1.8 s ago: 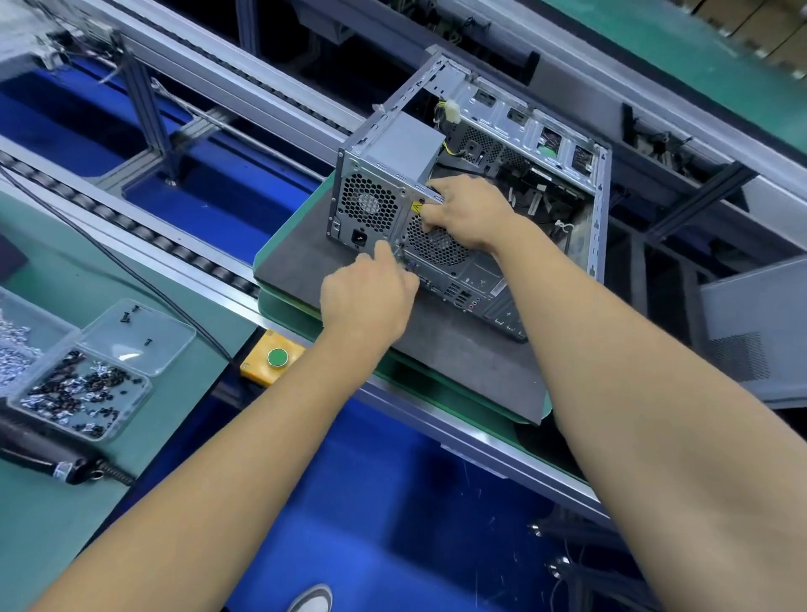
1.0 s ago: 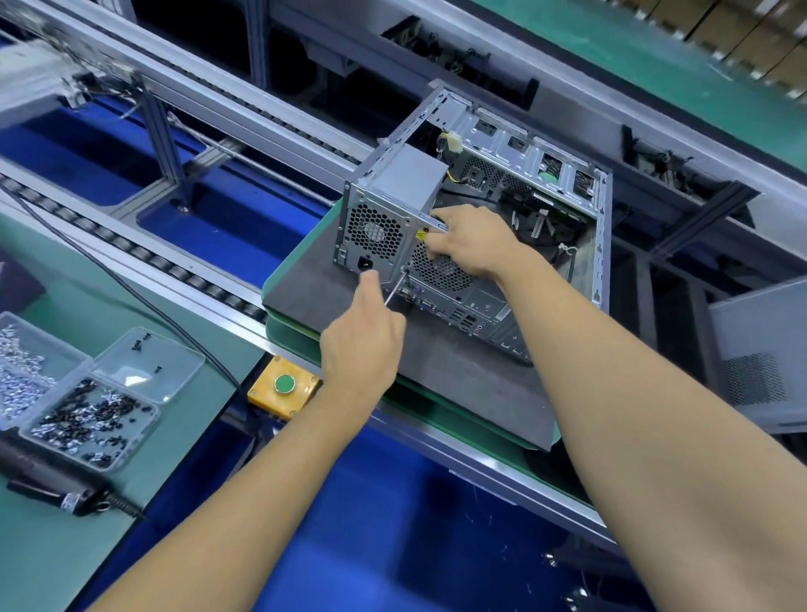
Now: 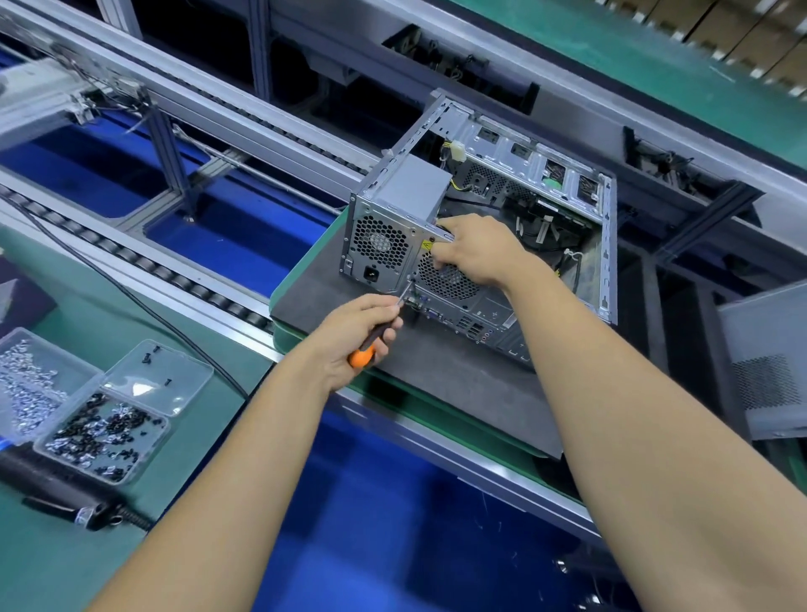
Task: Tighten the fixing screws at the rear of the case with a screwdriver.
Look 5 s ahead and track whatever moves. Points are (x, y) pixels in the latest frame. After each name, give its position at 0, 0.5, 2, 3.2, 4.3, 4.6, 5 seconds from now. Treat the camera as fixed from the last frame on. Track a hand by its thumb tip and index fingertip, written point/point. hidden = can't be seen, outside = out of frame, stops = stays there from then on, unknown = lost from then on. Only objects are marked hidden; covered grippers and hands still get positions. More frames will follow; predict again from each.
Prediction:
orange and black screwdriver: (380, 331) hidden hidden (650, 335) stops
left hand: (397, 312)/(402, 304) (387, 325)/(393, 308) (503, 198)/(503, 197) (609, 370)/(610, 373) (603, 385)/(599, 380) (595, 417)/(600, 409) (580, 414)/(579, 409)
right hand: (434, 256)/(427, 234) (435, 257)/(427, 234) (494, 215)/(483, 204) (657, 349)/(655, 355) stops

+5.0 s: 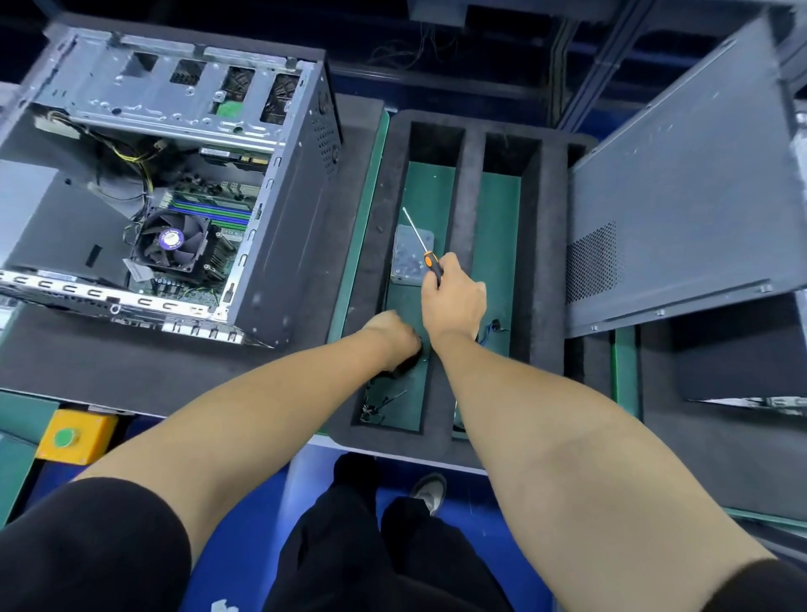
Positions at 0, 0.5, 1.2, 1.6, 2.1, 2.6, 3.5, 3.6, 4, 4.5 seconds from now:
orange and black screwdriver: (430, 260) (432, 259) (432, 260) (433, 259) (433, 259) (434, 259) (433, 259) (432, 259) (437, 259) (406, 275)
left hand: (391, 356)/(396, 349) (424, 345)/(415, 355) (412, 352)/(416, 347) (404, 360)/(418, 339) (406, 332)/(414, 345) (403, 332)/(413, 324) (388, 322)/(400, 311) (390, 324)/(397, 314) (413, 313)/(400, 318) (364, 282)/(375, 309)
right hand: (441, 274)/(442, 282) (440, 273)/(442, 282) (443, 272)/(443, 283) (444, 274)/(443, 282) (444, 273)/(442, 281) (444, 275)/(444, 283) (443, 274)/(443, 282) (443, 274)/(443, 282) (444, 270)/(444, 283) (416, 303)/(409, 310)

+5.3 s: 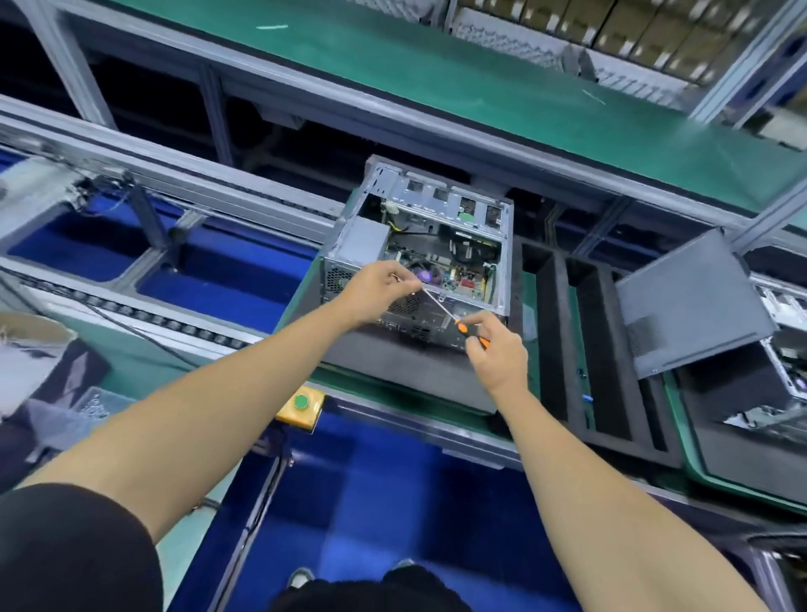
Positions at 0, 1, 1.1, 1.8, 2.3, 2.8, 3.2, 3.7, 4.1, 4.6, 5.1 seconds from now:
orange and black screwdriver: (462, 326) (451, 317) (453, 316) (451, 315) (404, 324) (372, 321) (365, 319) (361, 318) (360, 319) stops
left hand: (419, 282)/(413, 289) (403, 292)/(397, 293) (403, 293)/(398, 295) (403, 294)/(401, 304) (368, 284)/(380, 294) (368, 273)/(378, 289) (364, 267)/(373, 285) (367, 271)/(376, 285) (362, 281)/(374, 288) (362, 276)/(376, 287) (364, 279)/(372, 297)
right hand: (473, 341)/(462, 324) (468, 326)/(453, 317) (469, 326)/(454, 317) (465, 322)/(450, 312) (411, 341)/(410, 332) (370, 339)/(369, 341) (361, 338)/(356, 340) (358, 338)/(355, 337) (352, 335)/(352, 336) (352, 336)/(345, 335) (350, 330)/(341, 331)

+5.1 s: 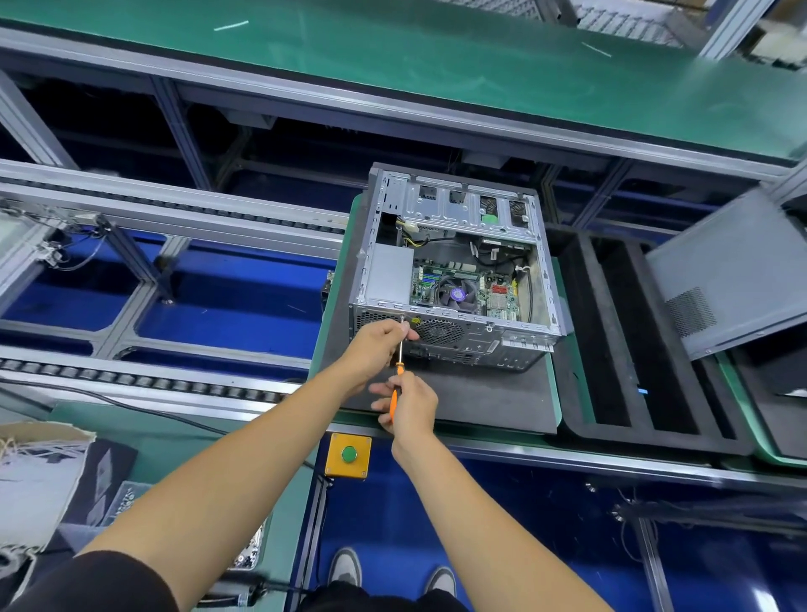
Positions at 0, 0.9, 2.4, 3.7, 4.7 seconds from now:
right hand: (396, 380)/(387, 383) (411, 379)/(396, 382) (408, 375)/(398, 377) (402, 375)/(392, 376) (403, 371)/(405, 376)

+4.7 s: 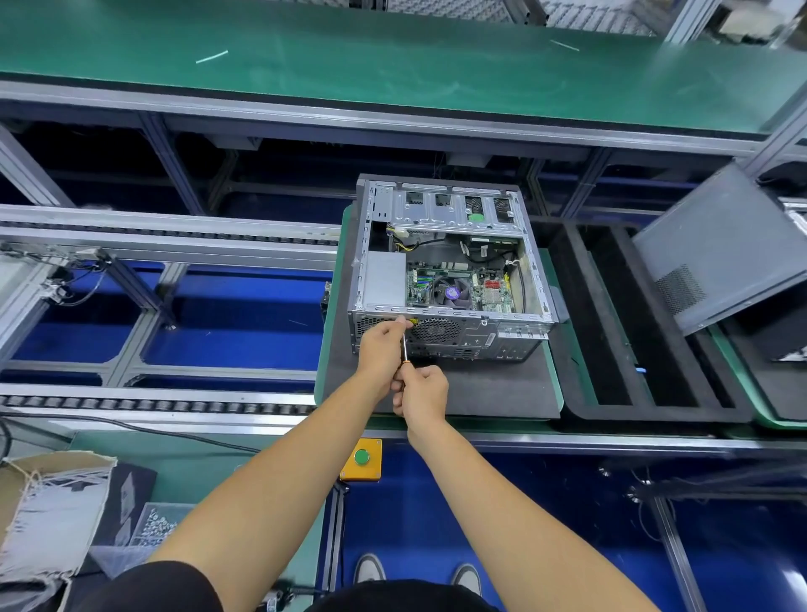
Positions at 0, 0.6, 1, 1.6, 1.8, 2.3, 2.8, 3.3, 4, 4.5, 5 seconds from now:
orange and black screwdriver: (406, 360) (408, 360) (408, 360) (405, 361) (405, 361) (409, 362) (385, 367) (372, 365) (366, 362) (365, 360) (374, 365)
left hand: (399, 316)/(413, 326) (399, 320)/(411, 325) (397, 321)/(410, 326) (396, 322)/(407, 328) (397, 322)/(407, 327) (400, 317)/(408, 326) (368, 325)/(379, 331) (365, 321)/(375, 329) (360, 319)/(376, 323) (357, 321)/(372, 324) (352, 324)/(368, 329)
right hand: (405, 370)/(408, 375) (411, 366)/(404, 375) (412, 367)/(405, 375) (408, 368)/(402, 377) (412, 367)/(403, 376) (414, 366)/(408, 377) (390, 374)/(390, 386) (377, 374)/(375, 383) (371, 374)/(358, 377) (366, 368)/(366, 372) (377, 374)/(381, 380)

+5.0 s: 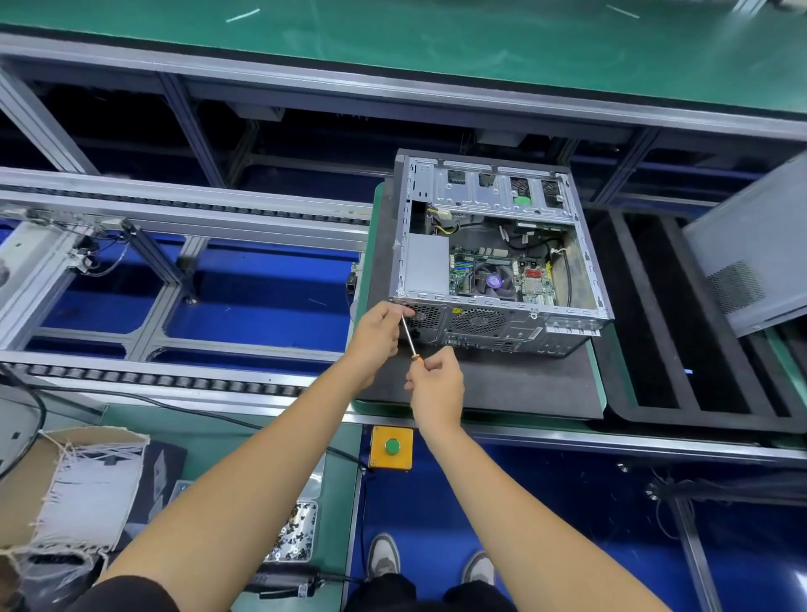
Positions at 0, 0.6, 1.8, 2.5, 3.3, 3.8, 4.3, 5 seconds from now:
right hand: (418, 365)/(423, 372) (420, 368)/(425, 375) (400, 367)/(396, 369) (411, 363)/(405, 369) (412, 363)/(403, 368) (414, 361)/(400, 366) (406, 363)/(393, 368) (402, 365)/(397, 373)

